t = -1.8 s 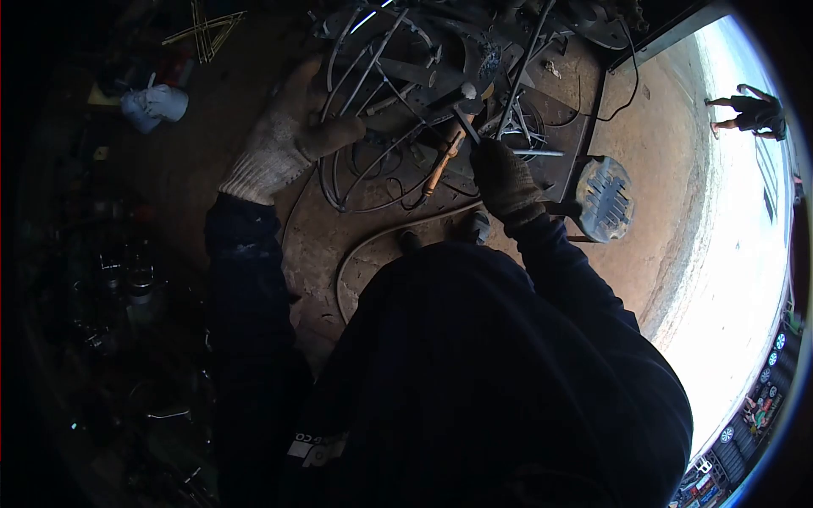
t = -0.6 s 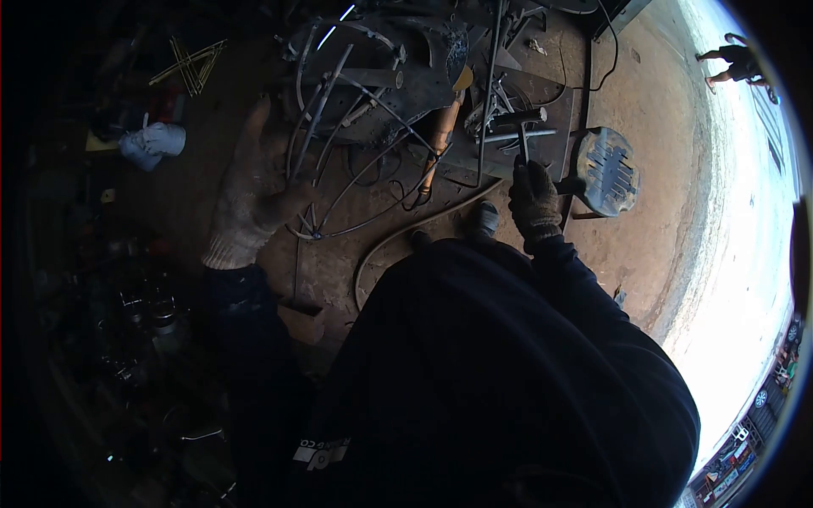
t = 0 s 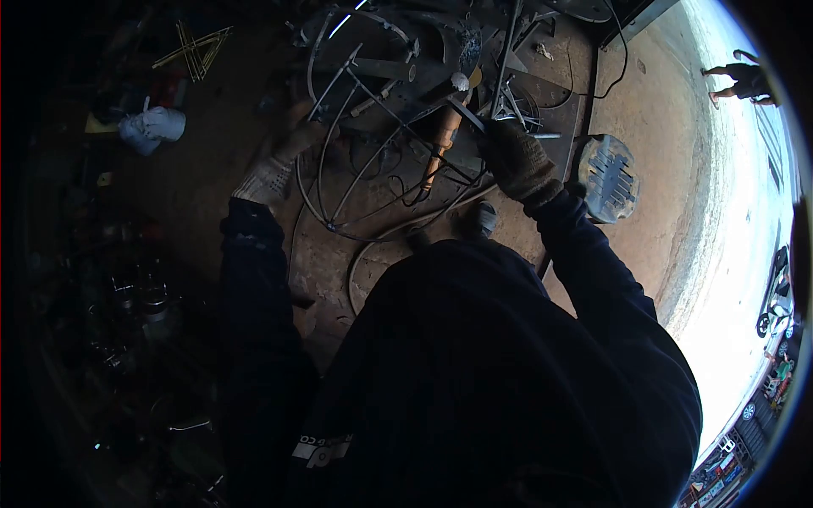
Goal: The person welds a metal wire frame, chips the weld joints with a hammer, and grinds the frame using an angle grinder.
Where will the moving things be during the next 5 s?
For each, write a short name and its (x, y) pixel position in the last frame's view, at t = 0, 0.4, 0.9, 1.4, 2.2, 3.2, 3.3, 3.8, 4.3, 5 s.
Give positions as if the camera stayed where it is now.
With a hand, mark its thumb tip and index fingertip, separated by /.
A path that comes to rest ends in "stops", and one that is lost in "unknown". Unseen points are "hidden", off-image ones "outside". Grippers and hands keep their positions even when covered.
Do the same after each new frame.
curved metal wire frame: (375, 150) (374, 153) (374, 153) (373, 151) (381, 150) (397, 150) (402, 156) (413, 170) stops
metal chipping hammer: (462, 107) (431, 107) (428, 105) (435, 101) (485, 71) (521, 112) (519, 110) (470, 94) (430, 108) (437, 104)
left hand: (323, 125)/(327, 106) (333, 119)/(340, 107) (335, 117)/(337, 100) (336, 116)/(335, 95) (333, 120)/(326, 86) (320, 130)/(341, 128) (330, 135)/(353, 135) (349, 133)/(364, 145) (349, 136)/(366, 150) (353, 128)/(375, 141)
right hand: (484, 143)/(485, 125) (475, 132)/(467, 120) (468, 131)/(456, 118) (471, 127)/(458, 111) (496, 118)/(496, 109) (527, 147)/(522, 149) (527, 145)/(521, 148) (492, 124)/(489, 113) (469, 121)/(455, 104) (475, 125)/(458, 107)

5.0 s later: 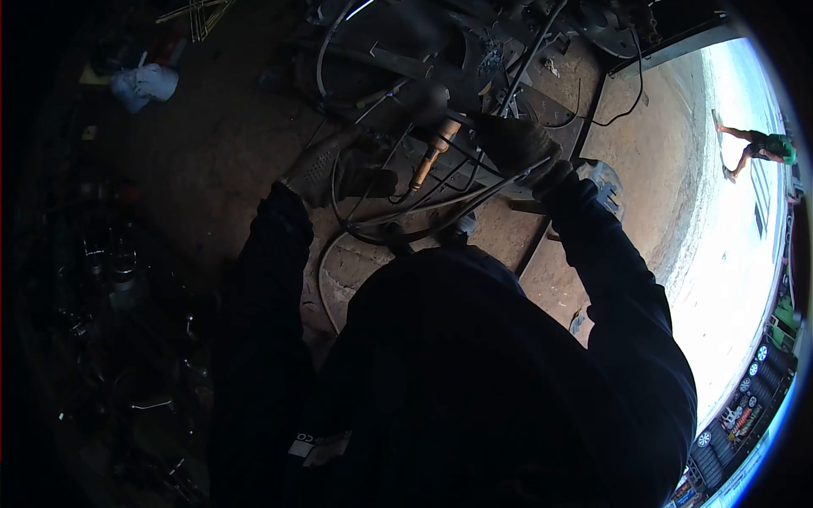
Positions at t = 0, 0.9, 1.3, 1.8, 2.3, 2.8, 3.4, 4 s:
metal chipping hammer: (450, 110) (438, 140) (436, 160) (436, 149) (439, 145) stops
left hand: (362, 123)/(381, 140) (359, 113)/(368, 130) (363, 114)/(373, 135) (366, 109)/(374, 131) (369, 108)/(374, 133) (369, 114)/(373, 141) (363, 107)/(373, 131) (365, 108)/(371, 136)
right hand: (484, 139)/(470, 117) (482, 129)/(461, 111) (478, 127)/(455, 113) (481, 130)/(455, 117) (480, 123)/(453, 110) (483, 122)/(459, 108) stops

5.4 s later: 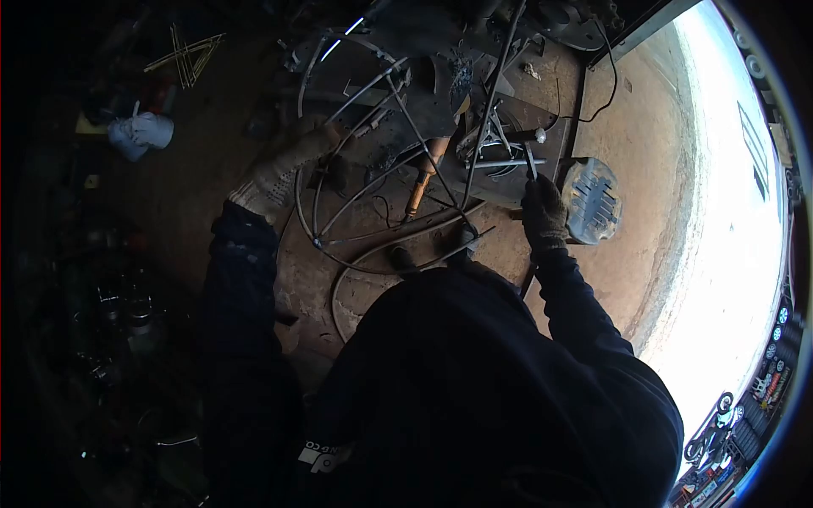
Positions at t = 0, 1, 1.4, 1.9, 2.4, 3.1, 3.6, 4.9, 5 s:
curved metal wire frame: (379, 171) (393, 156) (381, 165) (409, 203) stops
metal chipping hammer: (528, 150) (522, 144) (525, 144) (546, 128) (438, 137) (442, 131) (437, 139) (426, 125) (431, 119)
left hand: (334, 134)/(348, 142) (407, 238)/(364, 176) (312, 151)/(330, 140) (353, 159)/(380, 175) (349, 165)/(377, 183) (349, 163)/(370, 183) (353, 168)/(367, 185) stops
right hand: (531, 184)/(530, 177) (525, 177)/(523, 173) (527, 175)/(525, 170) (553, 161)/(548, 157) (465, 160)/(459, 143) (458, 156)/(458, 148) (454, 159)/(455, 150) (455, 160)/(449, 148) (456, 163)/(450, 154)

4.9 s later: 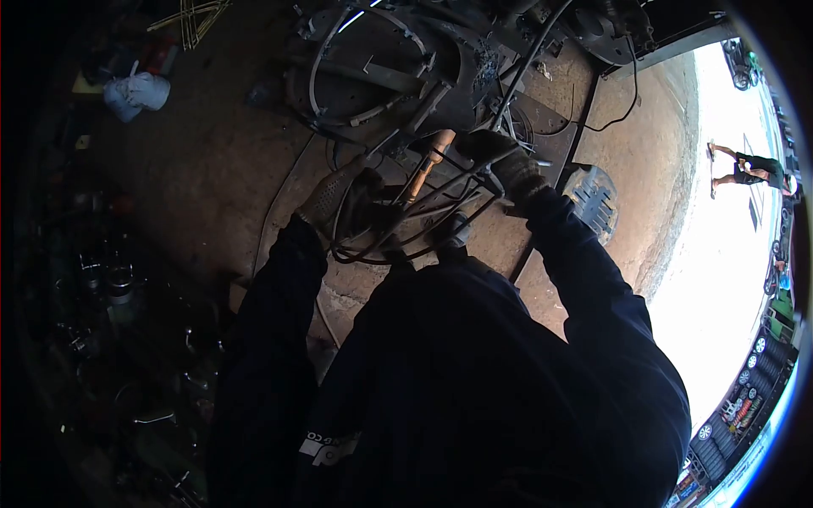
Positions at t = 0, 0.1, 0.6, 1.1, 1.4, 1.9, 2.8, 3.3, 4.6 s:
curved metal wire frame: (417, 201) (418, 201) (417, 202) (409, 199) (409, 192) (404, 194) (435, 167) (458, 152) (368, 213)
metal chipping hammer: (442, 114) (447, 108) (455, 120) (436, 141) (437, 143) (441, 144) (564, 151) (580, 179) (499, 148)
left hand: (358, 156)/(375, 175) (361, 156)/(376, 178) (361, 153)/(378, 175) (359, 150)/(378, 180) (358, 148)/(374, 173) (362, 152)/(375, 177) (351, 87)/(377, 127) (427, 226)/(393, 76) (400, 242)/(336, 220)
right hand: (467, 154)/(462, 141) (467, 156)/(462, 147) (476, 146)/(473, 129) (474, 148)/(466, 133) (478, 142)/(466, 128) (480, 141)/(475, 132) (551, 179)/(545, 175) (565, 202)/(556, 195) (500, 197)/(500, 187)

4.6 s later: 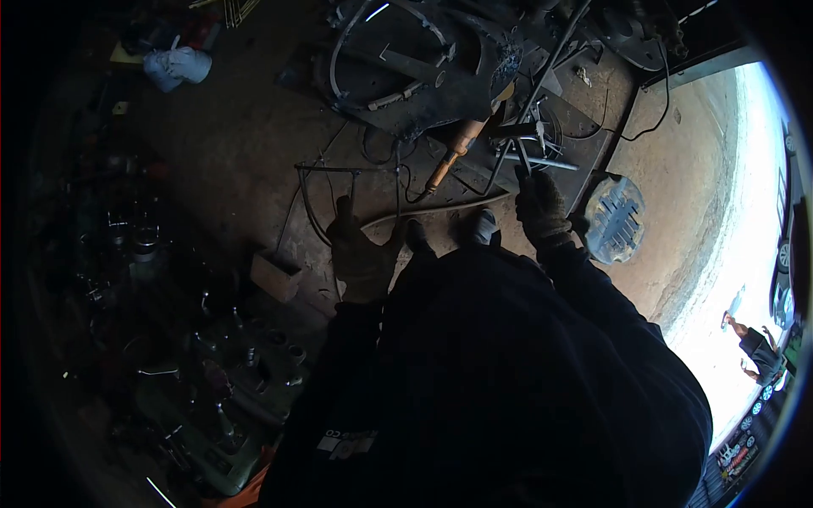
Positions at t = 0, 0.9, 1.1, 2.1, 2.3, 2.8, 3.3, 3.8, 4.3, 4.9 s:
curved metal wire frame: (375, 193) (399, 159) (398, 159) (384, 164) (381, 165) (410, 168) (400, 166) stops
metal chipping hammer: (520, 144) (448, 135) (451, 133) (532, 132) (547, 144) (492, 144) (438, 134) (446, 138) (450, 132) (457, 137)
left hand: (405, 225)/(344, 197) (430, 195)/(372, 153) (430, 195)/(372, 151) (420, 201)/(360, 162) (419, 202)/(355, 163) (434, 204)/(385, 161) (437, 205)/(387, 156) (440, 203)/(388, 155) (436, 201)/(385, 152) (432, 202)/(382, 155)
right hand: (516, 194)/(517, 183) (463, 174)/(464, 158) (468, 174)/(470, 161) (522, 174)/(515, 168) (539, 180)/(531, 176) (499, 188)/(502, 180) (456, 180)/(456, 159) (457, 181)/(459, 160) (465, 191)/(462, 174) (471, 187)/(469, 173)

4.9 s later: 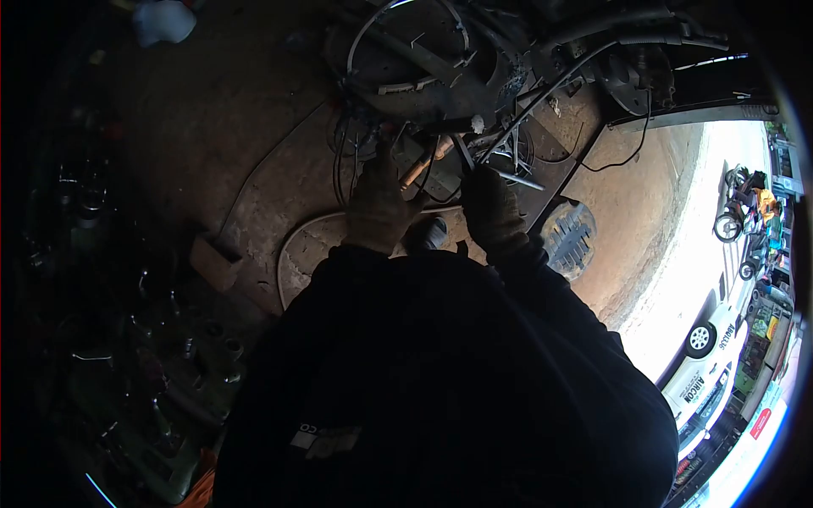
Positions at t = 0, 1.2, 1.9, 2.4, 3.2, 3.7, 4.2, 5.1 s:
curved metal wire frame: (400, 155) (382, 142) (389, 138) (393, 128) (415, 131) (398, 125) (407, 123) (424, 130)
metal chipping hammer: (459, 138) (471, 109) (478, 116) (514, 140) (539, 162) (531, 155) stops
left hand: (426, 196)/(387, 140) (420, 194)/(426, 179) (383, 169)/(327, 122) (392, 171)/(321, 109) (412, 180)/(346, 110) (381, 192)/(377, 130) (394, 198)/(395, 140) (406, 198)/(403, 134)
right hand: (464, 188)/(463, 175) (429, 161)/(435, 149) (431, 171)/(435, 159) (465, 167)/(465, 168) (507, 192)/(497, 189) (498, 186)/(486, 185) stops

